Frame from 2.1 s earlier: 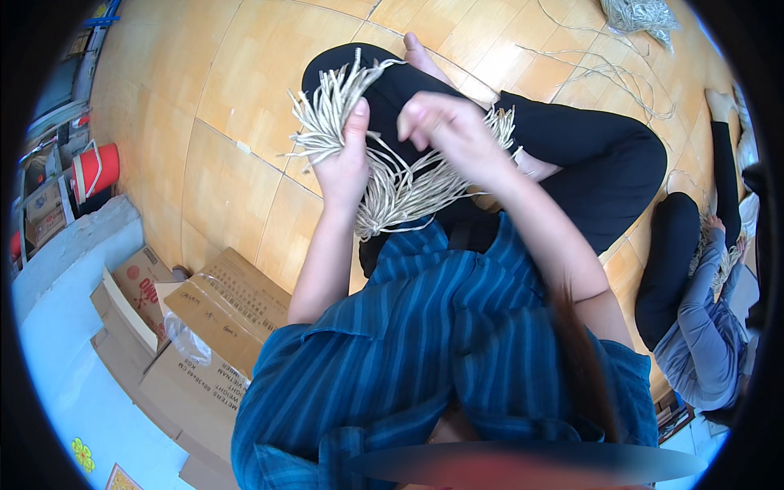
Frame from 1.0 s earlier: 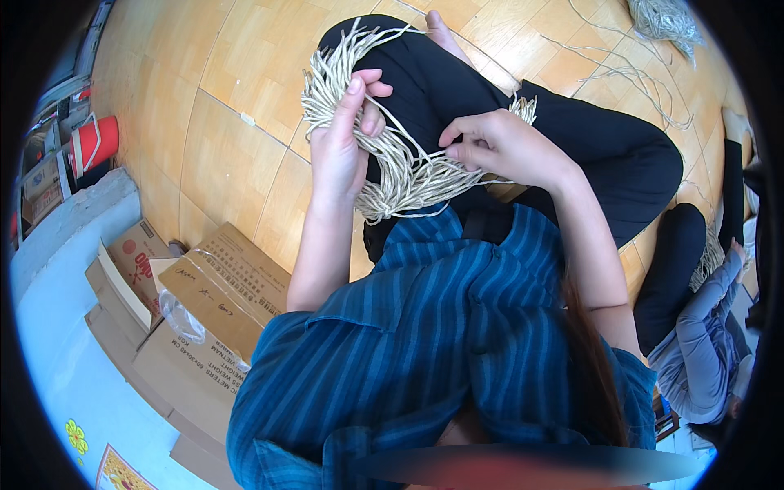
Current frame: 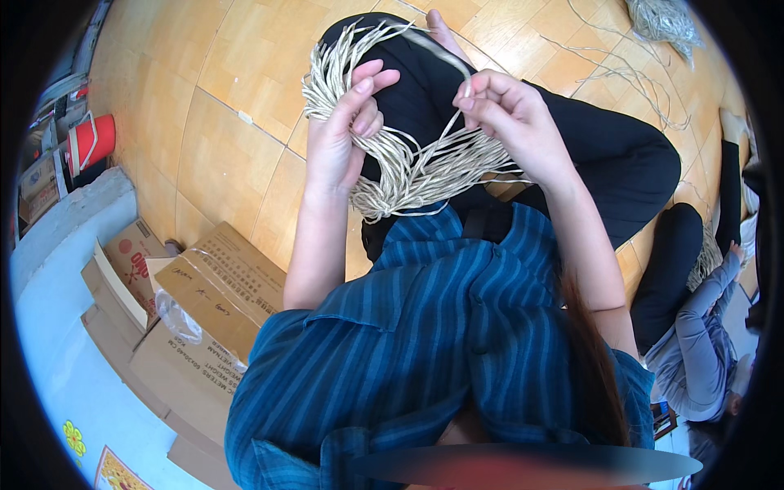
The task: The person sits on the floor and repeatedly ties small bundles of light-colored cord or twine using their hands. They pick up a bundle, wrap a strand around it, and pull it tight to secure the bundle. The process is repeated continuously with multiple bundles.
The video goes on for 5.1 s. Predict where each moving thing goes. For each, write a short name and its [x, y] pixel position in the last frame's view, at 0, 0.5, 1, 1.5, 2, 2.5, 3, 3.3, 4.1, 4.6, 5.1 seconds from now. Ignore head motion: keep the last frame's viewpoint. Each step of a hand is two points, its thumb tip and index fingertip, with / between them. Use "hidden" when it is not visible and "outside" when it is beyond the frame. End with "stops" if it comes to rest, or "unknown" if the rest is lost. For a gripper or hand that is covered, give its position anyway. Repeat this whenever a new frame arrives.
left hand: [359, 79]/[377, 66] [359, 81]/[386, 81] [338, 79]/[371, 79] [390, 84]/[408, 83] [390, 96]/[405, 93] [397, 88]/[398, 68] [382, 73]/[396, 80] [360, 73]/[375, 65] [398, 76]/[404, 84] [412, 95]/[411, 94] [401, 93]/[404, 91]
right hand: [467, 101]/[461, 103] [524, 79]/[508, 90] [519, 104]/[525, 89] [433, 112]/[436, 104] [501, 85]/[498, 88] [432, 86]/[434, 83] [465, 79]/[467, 86] [512, 37]/[520, 44] [424, 83]/[435, 80] [414, 116]/[428, 124] [396, 121]/[407, 140]

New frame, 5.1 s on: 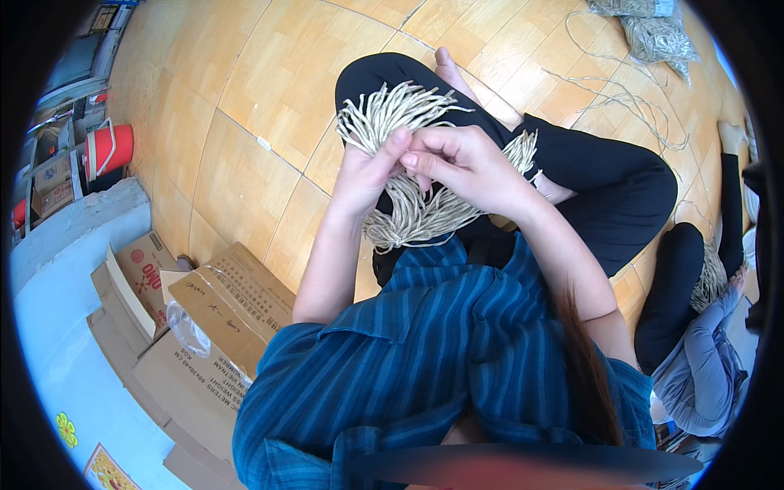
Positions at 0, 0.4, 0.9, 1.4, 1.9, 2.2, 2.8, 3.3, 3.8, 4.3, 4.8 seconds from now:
left hand: [412, 132]/[415, 129] [403, 123]/[396, 115] [401, 138]/[399, 128] [303, 128]/[358, 123] [306, 138]/[361, 115] [346, 120]/[367, 147] [419, 140]/[422, 142] [392, 120]/[405, 95] [398, 123]/[412, 102] [418, 124]/[422, 130] [415, 131]/[409, 124]
right hand: [407, 158]/[417, 175] [411, 165]/[424, 187] [416, 186]/[429, 201] [425, 142]/[432, 142] [326, 113]/[327, 95] [470, 148]/[463, 140] [437, 140]/[443, 132] [463, 132]/[475, 133] [466, 144]/[487, 147] [426, 141]/[437, 156] [431, 165]/[431, 182]

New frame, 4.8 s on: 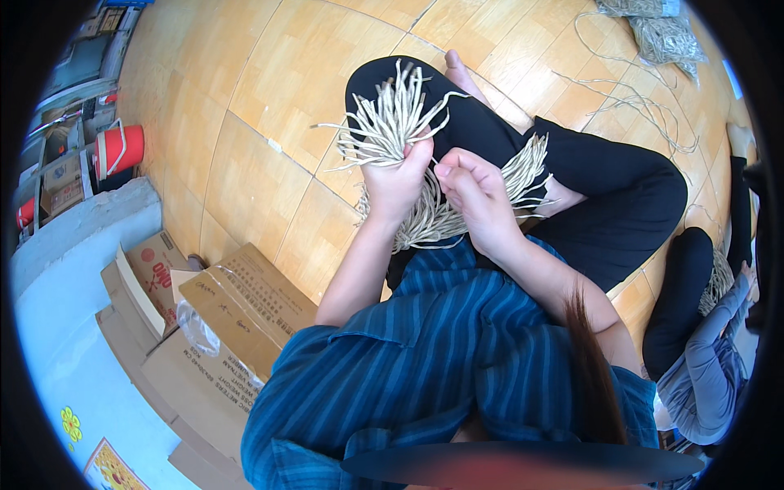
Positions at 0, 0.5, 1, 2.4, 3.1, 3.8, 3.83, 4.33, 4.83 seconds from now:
left hand: [425, 134]/[419, 128] [422, 142]/[419, 132] [399, 125]/[399, 123] [384, 118]/[407, 107] [423, 128]/[425, 129] [416, 133]/[413, 131] [418, 133]/[415, 131] [369, 121]/[388, 144] [373, 151]/[392, 109]
right hand: [441, 169]/[440, 186] [440, 180]/[449, 201] [494, 162]/[491, 160] [443, 117]/[436, 111] [445, 130]/[450, 126] [429, 187]/[442, 202] [428, 190]/[441, 204] [427, 142]/[434, 142] [391, 141]/[390, 136]

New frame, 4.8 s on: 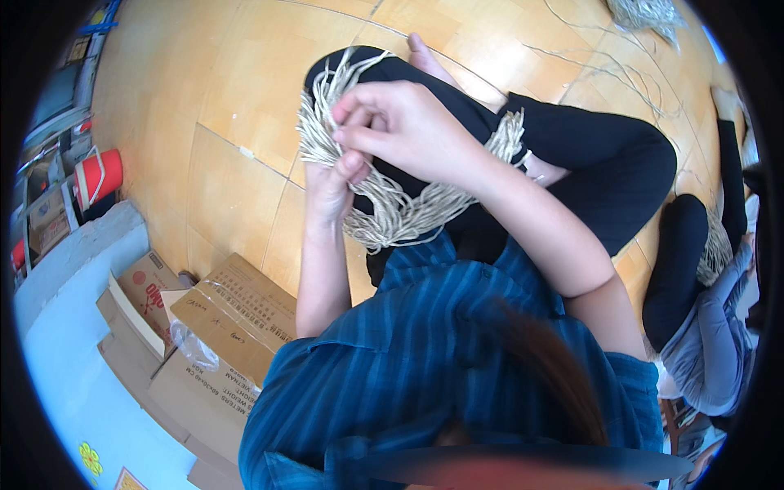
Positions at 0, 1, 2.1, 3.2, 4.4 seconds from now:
left hand: [333, 151]/[353, 103] [371, 125]/[388, 113] [393, 130]/[394, 128] [393, 117]/[394, 129] [369, 128]/[391, 118]
right hand: [350, 138]/[350, 132] [437, 176]/[460, 167] [418, 132]/[416, 129] [410, 161]/[423, 175] [450, 149]/[458, 144]

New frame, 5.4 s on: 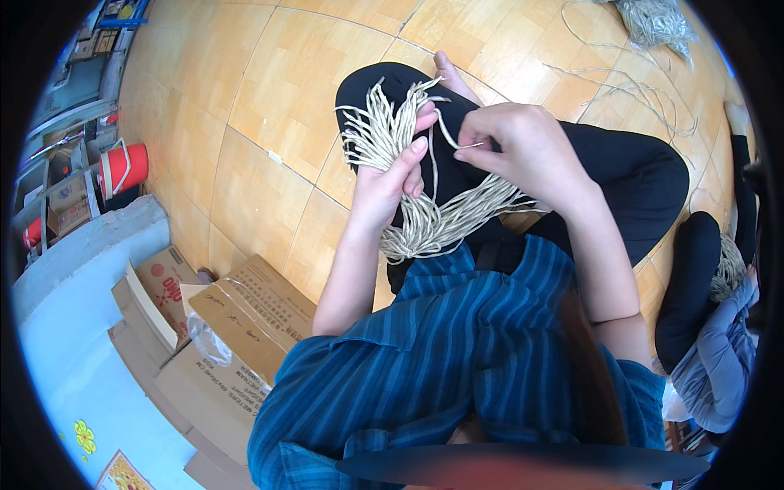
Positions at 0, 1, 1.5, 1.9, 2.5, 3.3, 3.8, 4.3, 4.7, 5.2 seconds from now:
bundle of light-colored twine: [419, 228] [420, 223] [434, 230] [430, 235] [408, 226] [405, 227] stops
left hand: [419, 140]/[429, 115] [420, 142]/[400, 160] [423, 156]/[416, 148] [416, 151]/[409, 142] [334, 130]/[362, 127] [350, 134]/[375, 116] [349, 135]/[357, 144] [339, 136]/[360, 125] [393, 144]/[398, 134] [388, 153]/[398, 138]
right hand: [471, 154]/[481, 145] [425, 169]/[433, 186] [438, 197]/[446, 215] [426, 199]/[444, 214] [491, 179]/[490, 179] [465, 134]/[456, 127] [402, 117]/[407, 113] [409, 134]/[429, 119] [401, 156]/[412, 142] [405, 146]/[407, 149]

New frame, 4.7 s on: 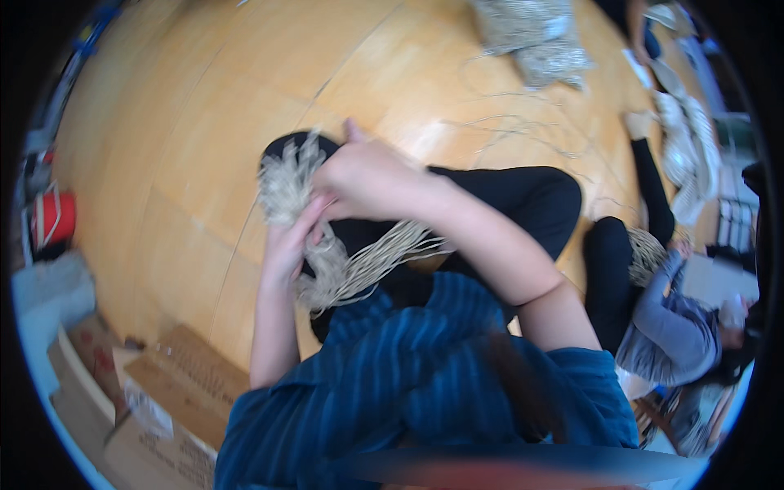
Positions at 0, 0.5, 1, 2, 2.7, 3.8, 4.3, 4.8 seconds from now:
bundle of light-colored twine: [328, 277] [329, 275] [344, 266] [353, 274] [346, 272] stops
left hand: [318, 202]/[321, 193] [312, 211]/[319, 197] [313, 184]/[324, 186] [334, 199]/[326, 197] [316, 195]/[321, 205] [335, 196]/[345, 200] [320, 187]/[335, 175] [346, 191]/[344, 189]
right hand: [325, 211]/[335, 198] [330, 201]/[332, 205] [336, 209]/[343, 208] [346, 234]/[358, 246] [386, 159]/[382, 173] [353, 190]/[369, 186] [385, 164]/[391, 163] [361, 199]/[365, 192]

